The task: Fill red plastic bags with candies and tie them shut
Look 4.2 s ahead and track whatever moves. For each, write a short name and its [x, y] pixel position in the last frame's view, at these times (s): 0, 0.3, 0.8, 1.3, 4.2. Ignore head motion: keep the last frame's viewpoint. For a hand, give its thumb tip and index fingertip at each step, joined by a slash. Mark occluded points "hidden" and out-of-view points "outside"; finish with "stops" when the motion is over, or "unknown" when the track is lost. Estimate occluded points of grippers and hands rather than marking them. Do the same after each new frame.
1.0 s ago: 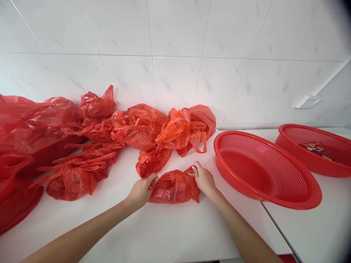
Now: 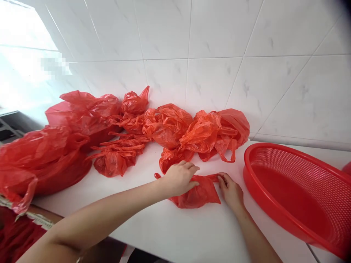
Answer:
red plastic bag with candies: [195, 191] [187, 193] [96, 186] [101, 178] hidden
red plastic bag: [201, 133] [201, 133] [201, 133] [201, 133] [176, 198]
red plastic colander basket: [347, 168] hidden hidden hidden [252, 192]
left hand: [198, 182]/[199, 170] [180, 180]/[185, 185] [94, 176]/[104, 182] [116, 165]/[121, 160] [179, 174]/[181, 174]
right hand: [220, 177]/[217, 177] [222, 176]/[221, 173] [219, 177]/[219, 177] [219, 177]/[218, 177] outside

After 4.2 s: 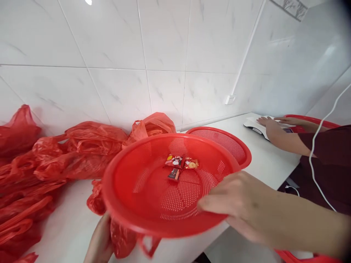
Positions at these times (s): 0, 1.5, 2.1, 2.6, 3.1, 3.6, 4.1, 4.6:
red plastic bag: [125, 235] [143, 216] [162, 231] [170, 240] [180, 251] [164, 229] [167, 222] [163, 226]
red plastic colander basket: [173, 183] [197, 164] stops
red LOVE candy packet: [174, 161] [174, 161] [174, 161] [183, 154] [188, 150] [163, 213] stops
small dark candy packet: [174, 175] [174, 175] [174, 175] [174, 175] [181, 143] [152, 232] stops
red and orange snack packet: [191, 164] [191, 164] [191, 164] [191, 164] [191, 164] [191, 164] [191, 164] [204, 161]
left hand: [122, 203]/[126, 201] [148, 231]/[150, 228] outside/[122, 255] unknown
right hand: [219, 197]/[221, 212] [166, 226]/[160, 207] [191, 178]/[185, 175] [194, 164]/[187, 154] [184, 146]/[179, 143] [167, 217]/[160, 213] [164, 181]/[157, 178] [201, 167]/[198, 158]

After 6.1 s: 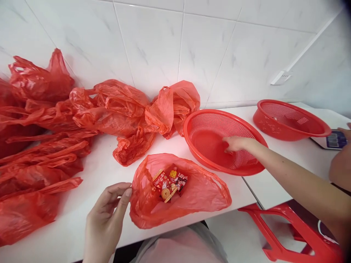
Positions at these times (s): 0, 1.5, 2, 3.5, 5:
red plastic bag: [177, 190] [152, 214] [153, 183] [135, 209] [149, 183]
left hand: [131, 188]/[128, 186] [7, 140]/[41, 138] [146, 138]/[149, 107] [124, 173]/[136, 169] [139, 168]/[139, 174]
right hand: [226, 151]/[223, 144] [227, 112]/[226, 95] [191, 108]/[192, 94] [149, 162]/[156, 169] [157, 165]/[155, 162]

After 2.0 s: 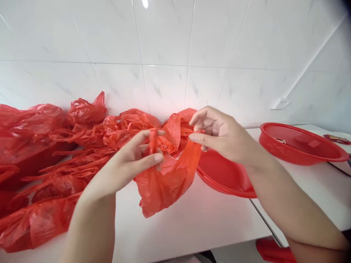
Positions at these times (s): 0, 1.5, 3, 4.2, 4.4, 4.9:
red plastic bag: [165, 183] [147, 213] [157, 197] [158, 191] stops
left hand: [162, 153]/[164, 133] [141, 181]/[149, 180] [149, 182]/[148, 189] [153, 176]/[146, 186] [153, 177]/[146, 185] [151, 184]/[147, 183]
right hand: [189, 135]/[190, 127] [160, 173]/[165, 181] [165, 181]/[163, 177] [170, 176]/[169, 174] stops

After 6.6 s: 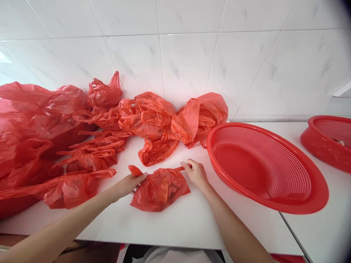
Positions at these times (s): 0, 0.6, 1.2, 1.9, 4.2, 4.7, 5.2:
red plastic bag: [160, 190] [164, 191] [62, 219] [75, 190] hidden hidden [53, 200]
red plastic colander basket: [332, 142] [332, 142] hidden hidden outside [206, 174] [226, 173]
left hand: [148, 171]/[148, 182] [165, 176]/[163, 174] [61, 185]/[63, 186] [69, 176]/[78, 174] unknown
right hand: [183, 162]/[192, 170] [186, 161]/[192, 168] [184, 164]/[186, 166] [183, 165]/[185, 167] [339, 148]/[336, 139] [268, 253]/[261, 262] [257, 225]/[240, 224]

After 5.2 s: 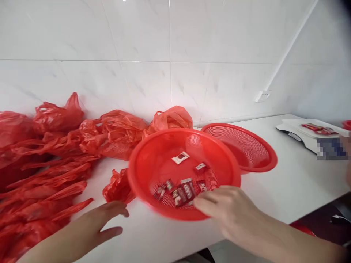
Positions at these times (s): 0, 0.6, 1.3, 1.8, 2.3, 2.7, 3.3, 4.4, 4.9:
crumpled red plastic bag: [118, 188] [128, 184] [150, 174] [176, 174] [186, 177] [167, 190] [158, 189] [156, 191] [162, 197]
thin red plastic bag: hidden [138, 176] [122, 183] [126, 169] stops
red plastic colander basket: [184, 173] [220, 148] stops
right hand: [214, 209]/[203, 213] [194, 168]/[190, 157] [181, 161]/[176, 159] [190, 166]/[185, 160] [217, 165]/[216, 164] [220, 172]/[217, 167] [188, 204]/[174, 176] [184, 199]/[176, 186] [209, 176]/[204, 164]

